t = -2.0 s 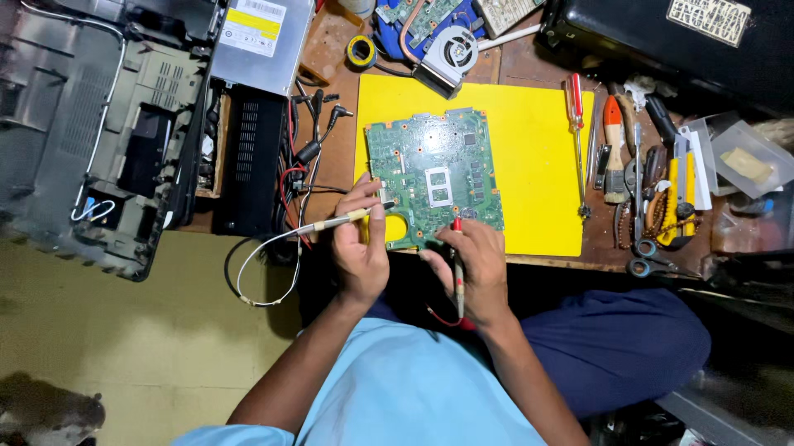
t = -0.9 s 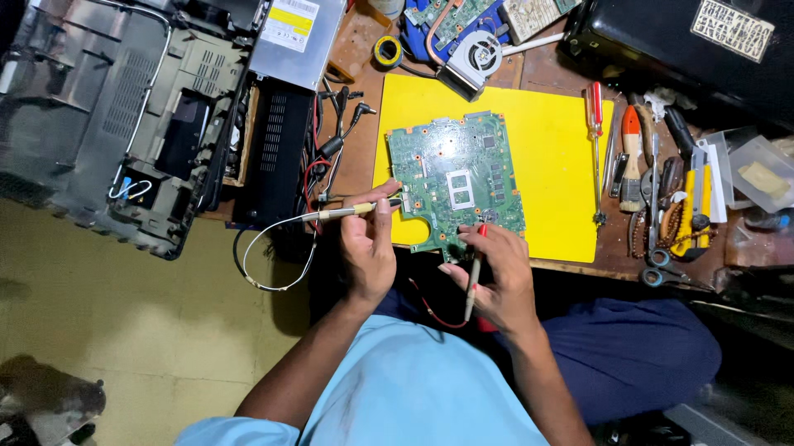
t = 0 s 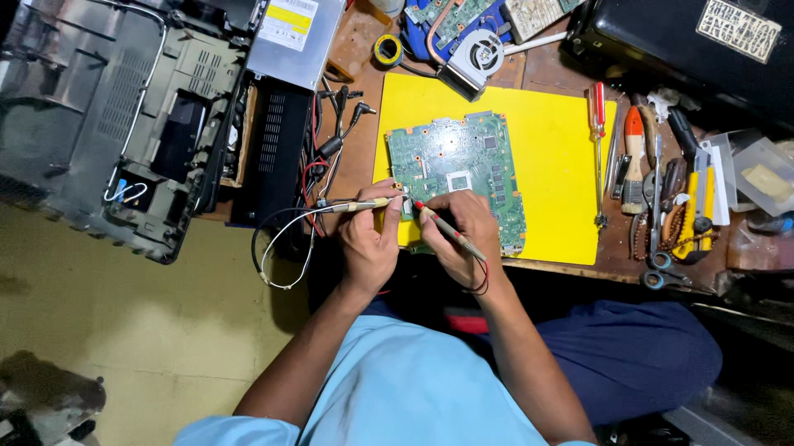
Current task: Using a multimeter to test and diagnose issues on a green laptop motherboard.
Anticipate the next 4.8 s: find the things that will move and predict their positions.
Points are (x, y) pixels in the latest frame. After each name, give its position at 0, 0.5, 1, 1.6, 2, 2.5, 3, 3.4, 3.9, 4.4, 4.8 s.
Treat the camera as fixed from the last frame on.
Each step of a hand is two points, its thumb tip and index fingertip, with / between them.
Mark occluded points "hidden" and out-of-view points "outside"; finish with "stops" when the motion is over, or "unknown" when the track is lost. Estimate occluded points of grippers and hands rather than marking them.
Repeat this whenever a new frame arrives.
green laptop motherboard: (455, 182) (455, 182) (455, 182) (455, 182) (455, 182) (455, 182) (455, 182) (458, 185) (526, 177) (499, 184) (486, 193)
black multimeter probe wrapped in beige tape: (360, 204) (361, 203) (362, 201) (363, 198) (363, 196) (361, 192) (356, 199) (347, 216) (398, 208) (420, 135) (438, 127)
red-tipped multimeter probe: (449, 230) (449, 230) (450, 227) (451, 226) (447, 222) (446, 222) (453, 245) (442, 274) (597, 283) (495, 302) (455, 311)
left hand: (395, 197)/(398, 198) (397, 196)/(398, 197) (398, 191)/(399, 192) (400, 190)/(402, 192) (397, 187)/(399, 184) (397, 184)/(400, 185) (391, 190)/(395, 187) (379, 200)/(385, 195) (436, 211)/(437, 208) (452, 150)/(446, 149) (463, 149)/(459, 148)
right hand: (422, 214)/(427, 209) (422, 213)/(426, 209) (425, 210)/(429, 205) (425, 208)/(430, 205) (423, 204)/(427, 197) (421, 205)/(425, 195) (430, 228)/(425, 203) (419, 255)/(418, 248) (607, 245)/(604, 247) (464, 268)/(487, 268) (430, 270)/(445, 274)

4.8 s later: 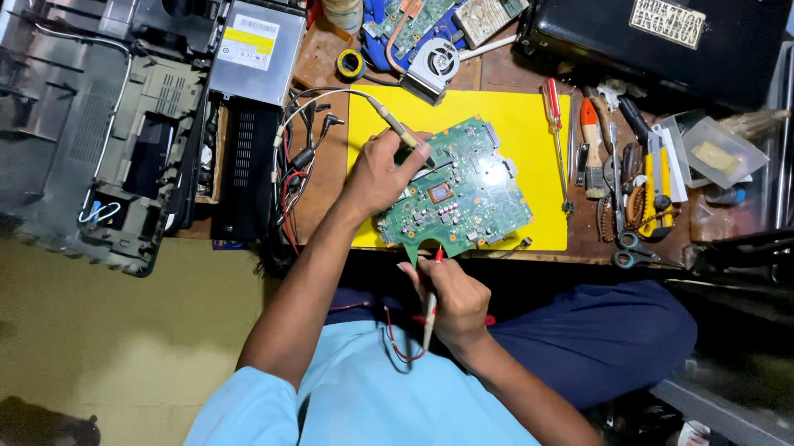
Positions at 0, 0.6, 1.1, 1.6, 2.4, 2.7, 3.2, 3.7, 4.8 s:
green laptop motherboard: (453, 188) (437, 193) (436, 193) (429, 195) stops
black multimeter probe wrapped in beige tape: (399, 129) (348, 134) (334, 175) (339, 169) (395, 223) (397, 222) (401, 229) (404, 228) (405, 222)
red-tipped multimeter probe: (432, 304) (434, 280) (518, 235) (505, 247) (486, 257) (484, 256) (484, 257) (483, 257) (532, 259)
left hand: (425, 148)/(422, 148) (380, 135)/(385, 135) (368, 163)/(372, 161) (373, 159)/(377, 155) (429, 233)/(426, 230) (430, 232)/(425, 229) (433, 235)/(428, 228) (431, 235)/(429, 230) (434, 230)/(430, 222)
right hand: (405, 266)/(420, 268) (408, 263)/(423, 249) (496, 208)/(510, 207) (489, 218)/(502, 212) (450, 246)/(455, 242) (450, 244)/(455, 241) (449, 244)/(454, 241) (449, 243)/(454, 242) (495, 238)/(498, 235)

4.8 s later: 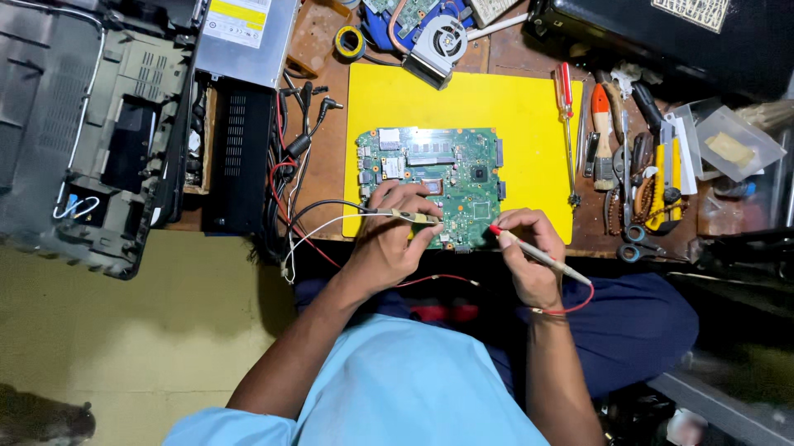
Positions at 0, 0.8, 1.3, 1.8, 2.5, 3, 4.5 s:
black multimeter probe wrapped in beige tape: (409, 217) (432, 220) (434, 218) (430, 159) (442, 126) stops
red-tipped multimeter probe: (540, 255) (514, 244) (510, 244) (549, 205) (510, 164) stops
left hand: (440, 225)/(435, 217) (452, 235)/(450, 222) (451, 236)/(452, 227) (454, 171)/(454, 167) (456, 143)/(460, 136) (457, 140)/(458, 139) (462, 140)/(458, 147)
right hand: (502, 233)/(505, 230) (472, 235)/(476, 233) (471, 234)/(474, 234) (505, 190)/(505, 184) (477, 152)/(478, 147) stops

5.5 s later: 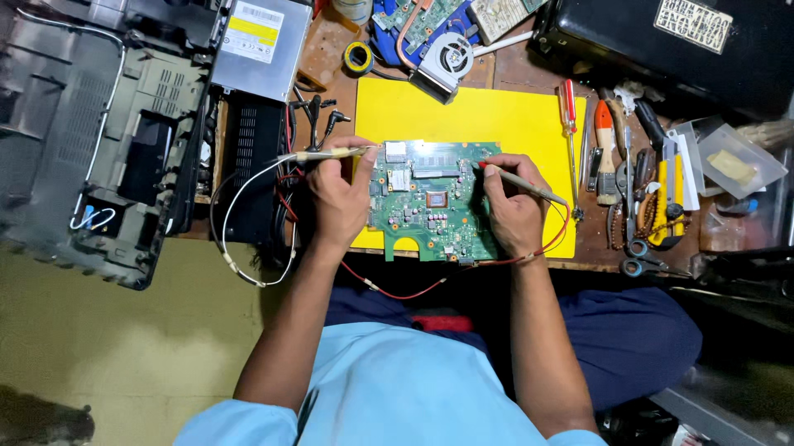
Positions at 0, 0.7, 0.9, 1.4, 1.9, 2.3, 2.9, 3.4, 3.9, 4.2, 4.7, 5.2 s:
black multimeter probe wrapped in beige tape: (331, 154) (330, 162) (333, 162) (334, 161) (334, 158) (338, 156) (336, 155) (340, 151) (340, 151) (343, 152) (324, 160) (338, 205)
red-tipped multimeter probe: (524, 183) (420, 184) (416, 185) (413, 184) (411, 181) (408, 181) (406, 179) (409, 181) (408, 183) (407, 184) (456, 178) (476, 210)
left hand: (368, 149)/(361, 144) (364, 156)/(358, 154) (366, 157)/(359, 156) (367, 158)/(363, 157) (363, 154)/(362, 153) (366, 151)/(363, 150) (364, 150)/(361, 148) (372, 148)/(368, 146) (372, 148)/(368, 147) (374, 149)/(369, 148) (358, 151)/(356, 148) (377, 197)/(372, 197)
right hand: (489, 167)/(487, 162) (388, 168)/(391, 162) (385, 167)/(388, 162) (386, 167)/(386, 161) (386, 164)/(386, 159) (383, 160)/(385, 158) (381, 159)/(382, 156) (382, 161)/(386, 159) (384, 161)/(387, 159) (384, 162)/(387, 160) (424, 152)/(423, 149) (438, 192)/(441, 185)

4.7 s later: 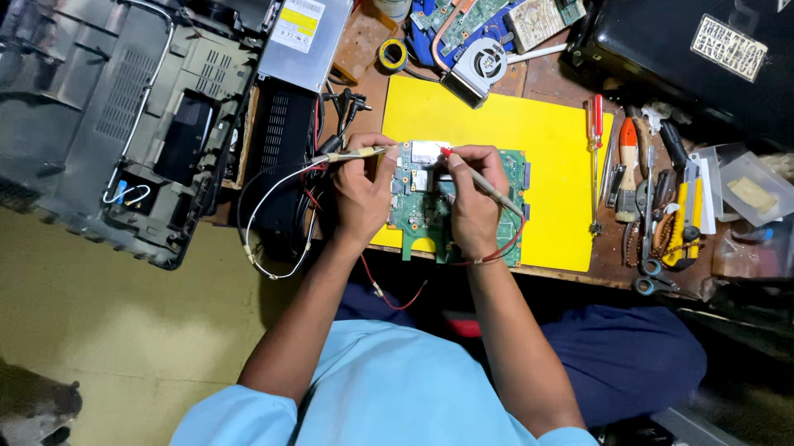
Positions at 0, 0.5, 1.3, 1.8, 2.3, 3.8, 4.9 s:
black multimeter probe wrapped in beige tape: (355, 155) (365, 200) (379, 206) (380, 204) (381, 205) (380, 208) (404, 219)
red-tipped multimeter probe: (484, 183) (502, 217) (464, 229) (464, 229) (466, 231) (515, 238) (495, 249)
left hand: (389, 148)/(387, 145) (404, 196)/(399, 196) (415, 204)/(409, 201) (416, 204)/(409, 202) (419, 206)/(411, 204) (420, 208)/(413, 210) (440, 221)/(433, 218)
right hand: (455, 155)/(453, 152) (465, 196)/(467, 189) (434, 214)/(434, 209) (436, 213)/(436, 208) (438, 215)/(440, 211) (475, 220)/(476, 216) (460, 226)/(462, 225)

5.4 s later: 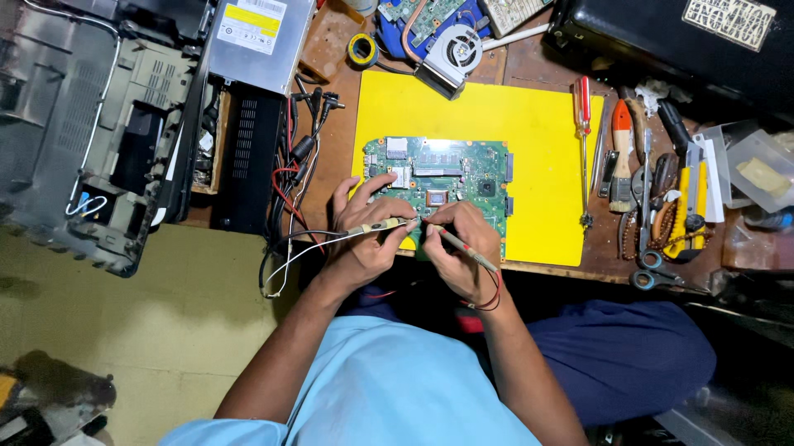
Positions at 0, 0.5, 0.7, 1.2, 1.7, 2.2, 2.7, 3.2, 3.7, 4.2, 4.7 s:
black multimeter probe wrapped in beige tape: (376, 227) (379, 230) (371, 216) (376, 188) (360, 190) (339, 188) (331, 192) (318, 178) (333, 189) stops
red-tipped multimeter probe: (464, 247) (462, 246) (466, 247) (453, 239) (490, 237) (548, 236) (551, 234) (564, 220) (557, 225) (510, 217) (506, 211)
left hand: (418, 223)/(412, 221) (415, 225)/(412, 224) (410, 212)/(406, 208) (409, 190)/(403, 189) (401, 186)/(394, 185) (379, 177)/(372, 177) (375, 178)/(369, 174) (365, 170)/(360, 162) (372, 172)/(364, 169) stops
right hand: (430, 224)/(430, 224) (430, 226)/(430, 224) (431, 224)/(431, 222) (426, 216)/(425, 207) (472, 205)/(472, 197) (561, 207)/(560, 180) (560, 210)/(548, 180) (574, 197)/(558, 170) (560, 199)/(555, 172) (458, 200)/(537, 161) (464, 189)/(536, 156)

